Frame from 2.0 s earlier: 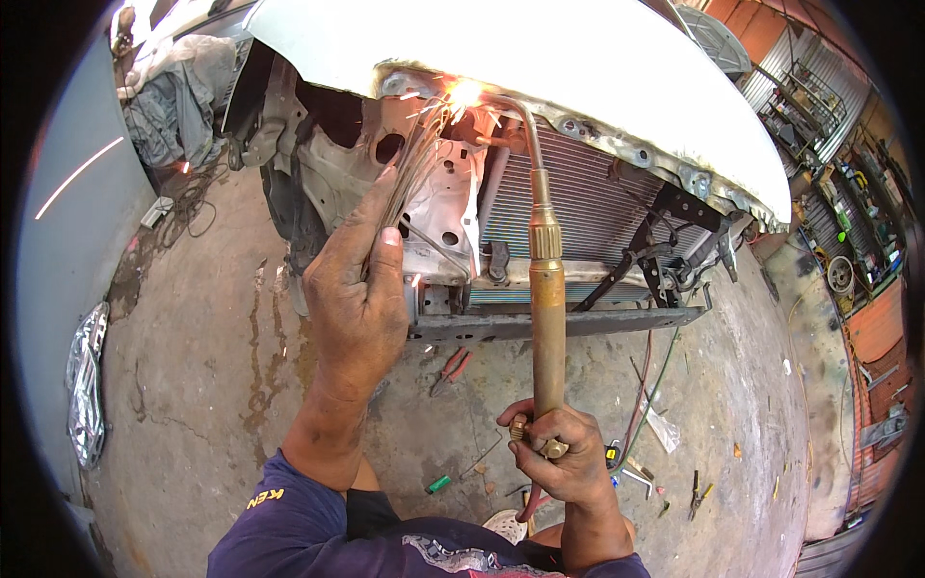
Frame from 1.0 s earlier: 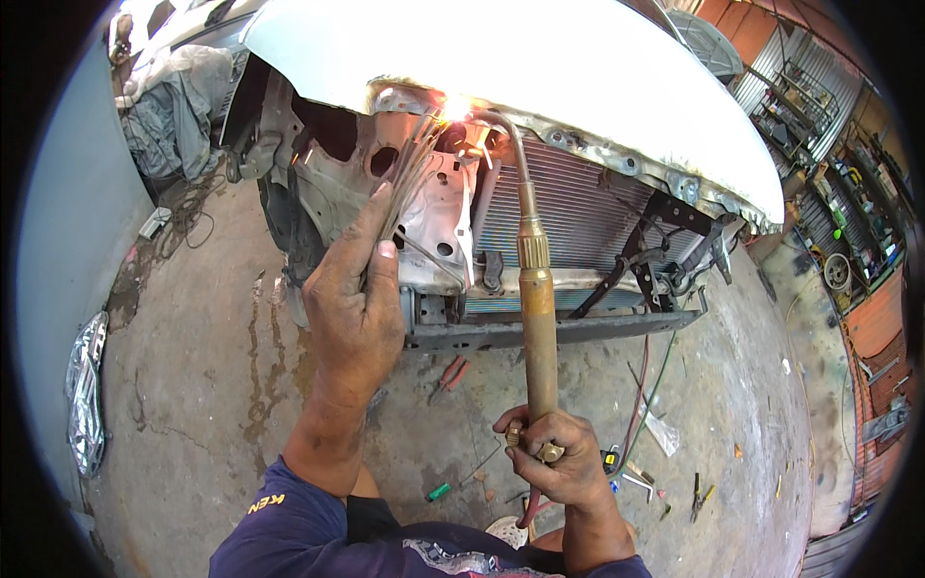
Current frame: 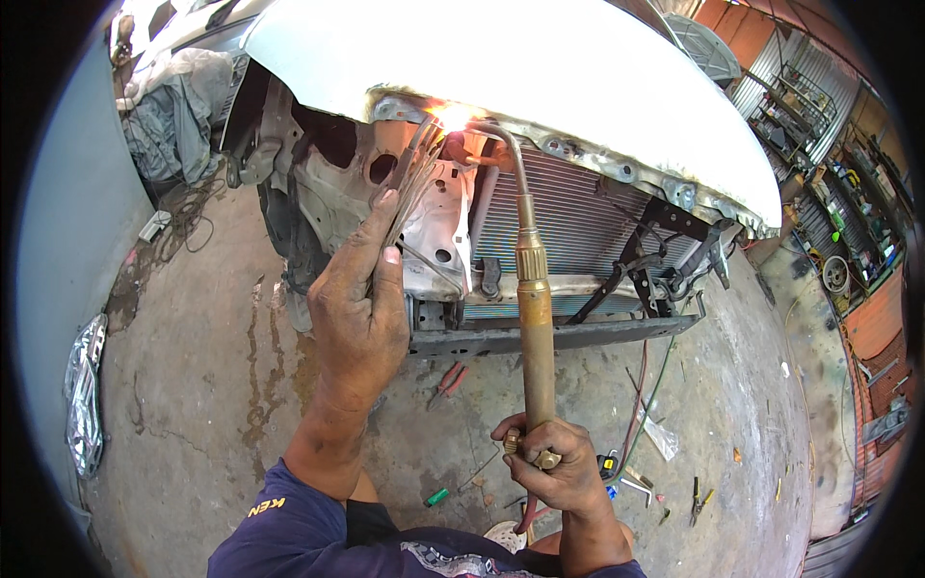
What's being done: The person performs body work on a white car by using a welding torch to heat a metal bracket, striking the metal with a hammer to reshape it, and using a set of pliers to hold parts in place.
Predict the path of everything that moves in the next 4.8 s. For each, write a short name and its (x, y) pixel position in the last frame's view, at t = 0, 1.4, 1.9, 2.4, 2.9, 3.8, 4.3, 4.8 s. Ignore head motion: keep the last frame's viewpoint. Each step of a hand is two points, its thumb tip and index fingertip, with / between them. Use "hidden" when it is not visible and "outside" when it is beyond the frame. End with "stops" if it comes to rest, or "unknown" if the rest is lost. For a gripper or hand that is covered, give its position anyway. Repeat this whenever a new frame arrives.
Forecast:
brass gas welding torch: (536, 308) (549, 306) (545, 307) (545, 308) (542, 308) (539, 310) (536, 310) (610, 313)
left hand: (385, 252)/(388, 202) (394, 239)/(398, 184) (397, 241)/(401, 185) (398, 240)/(402, 185) (400, 242)/(406, 186) (404, 242)/(407, 187) (405, 241)/(410, 188) (407, 244)/(399, 187)
right hand: (506, 459)/(528, 455) (513, 451)/(531, 450) (509, 450)/(526, 449) (508, 450)/(525, 446) (508, 451)/(526, 451) (509, 452)/(528, 453) (508, 450)/(526, 454) (542, 473)/(567, 471)

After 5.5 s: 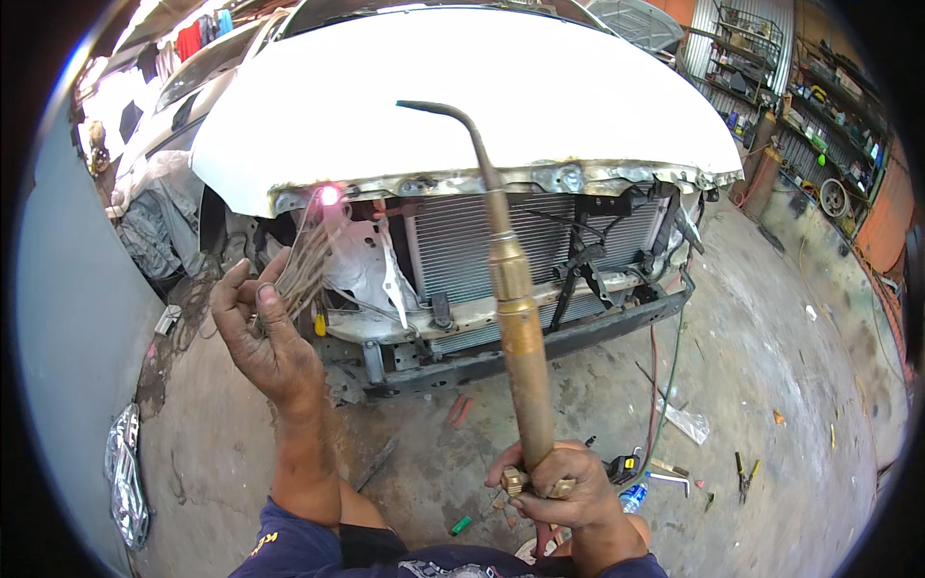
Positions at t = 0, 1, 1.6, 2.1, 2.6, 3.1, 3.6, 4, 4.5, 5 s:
brass gas welding torch: (520, 325) (469, 330) (462, 325) stops
bundle of filler wires: (296, 277) (309, 307) (313, 305) (312, 303) (314, 304) (317, 302) stops
left hand: (263, 293)/(238, 261) (311, 321)/(312, 291) (313, 320)/(312, 289) (313, 320)/(311, 289) (315, 318)/(313, 286) (318, 317)/(316, 284) stops
right hand: (511, 503)/(541, 495) (477, 475)/(490, 469) (465, 470)/(485, 465) (464, 469)/(482, 463) (466, 464)/(476, 459) stops

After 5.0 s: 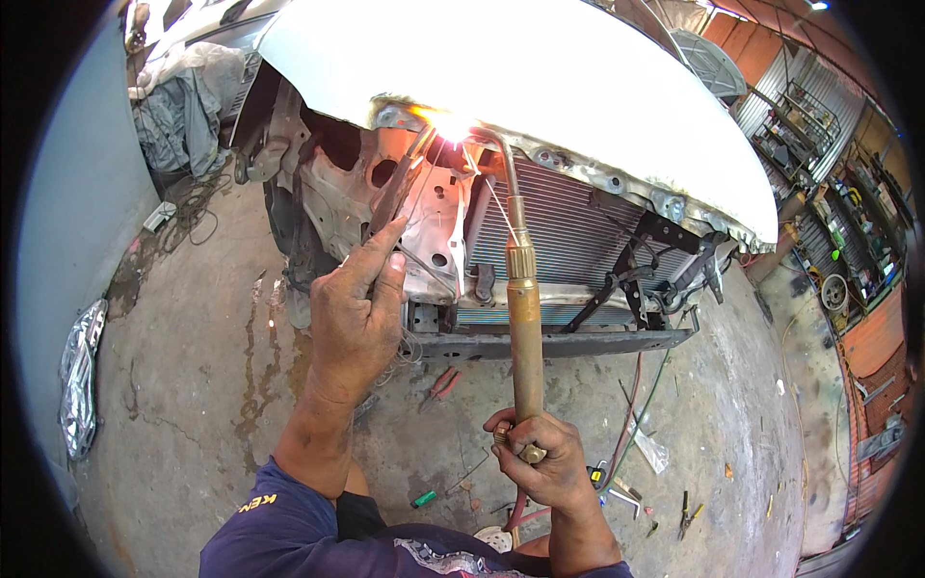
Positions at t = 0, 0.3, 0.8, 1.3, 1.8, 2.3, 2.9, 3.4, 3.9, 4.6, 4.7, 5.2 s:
bundle of filler wires: (397, 240) (399, 240) (401, 240) (400, 239) (404, 238) (402, 238) (401, 236) (402, 235) (406, 233) (408, 222) stops
left hand: (397, 257)/(399, 222) (398, 258)/(402, 222) (398, 260)/(401, 225) (398, 256)/(401, 223) (401, 254)/(402, 219) (403, 255)/(404, 221) (399, 254)/(402, 222) (399, 250)/(400, 218) (403, 244)/(404, 212) stops

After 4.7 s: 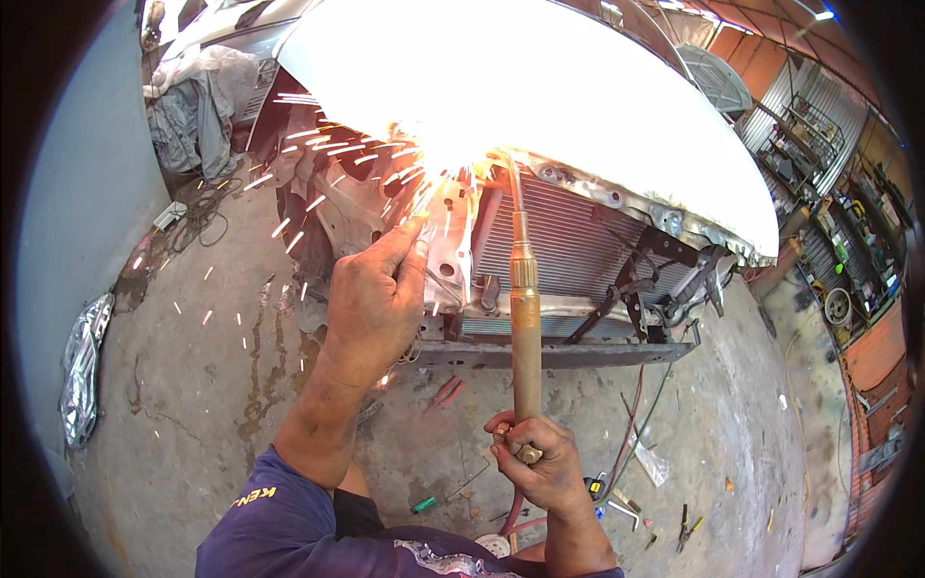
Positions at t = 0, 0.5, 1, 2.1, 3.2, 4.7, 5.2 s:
brass gas welding torch: (526, 314) (527, 314) (526, 316) (528, 318) (530, 318) (655, 350) (602, 402)
bundle of filler wires: (421, 231) (423, 229) (421, 231) (424, 228) (428, 217) (409, 290) hidden
left hand: (414, 251)/(419, 217) (417, 248)/(419, 217) (418, 245)/(418, 214) (418, 241)/(425, 208) (424, 229)/(425, 205) (410, 310)/(414, 283) (459, 354)/(465, 328)
right hand: (493, 446)/(510, 446) (493, 446)/(510, 445) (493, 448)/(511, 446) (494, 452)/(510, 448) (495, 449)/(512, 447) (561, 521)/(594, 509) (556, 538)/(578, 521)

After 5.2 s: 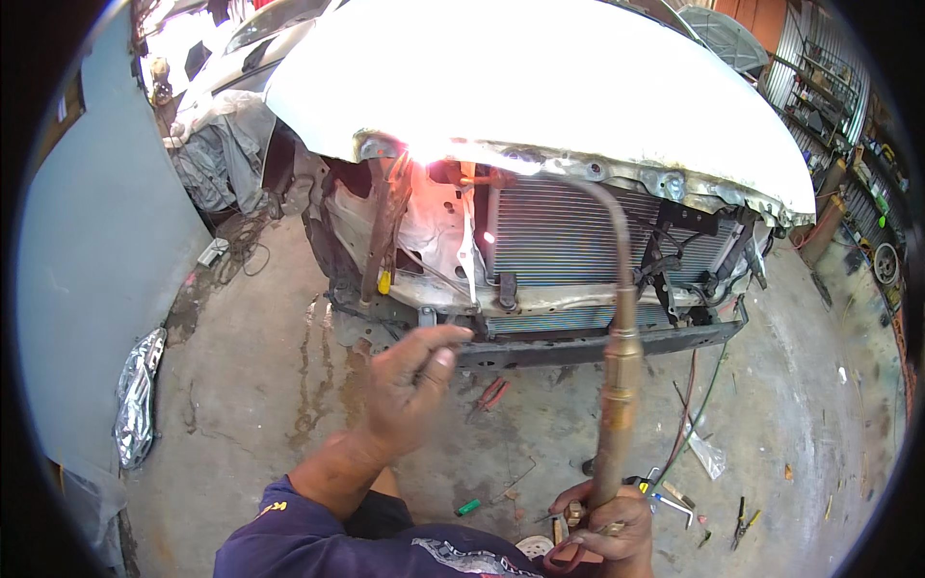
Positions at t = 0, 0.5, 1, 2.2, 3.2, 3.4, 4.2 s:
brass gas welding torch: (619, 397) (432, 420) (508, 431) (695, 555) hidden hidden hidden
plastic water bottle with blue label: (642, 491) (642, 491) (642, 491) (642, 491) (642, 515) (665, 508) (478, 374)
left hand: (447, 356)/(454, 328) (473, 457)/(473, 427) (463, 445)/(458, 433) (393, 462)/(393, 455) (443, 486)/(425, 468) (462, 485)/(450, 466) (481, 494)/(478, 484)
right hand: (565, 546)/(590, 528) (509, 548)/(509, 536) (519, 517)/(514, 468) (696, 567)/(682, 569) (632, 519)/(619, 524) (676, 509)/(663, 506) (498, 421)/(460, 388)

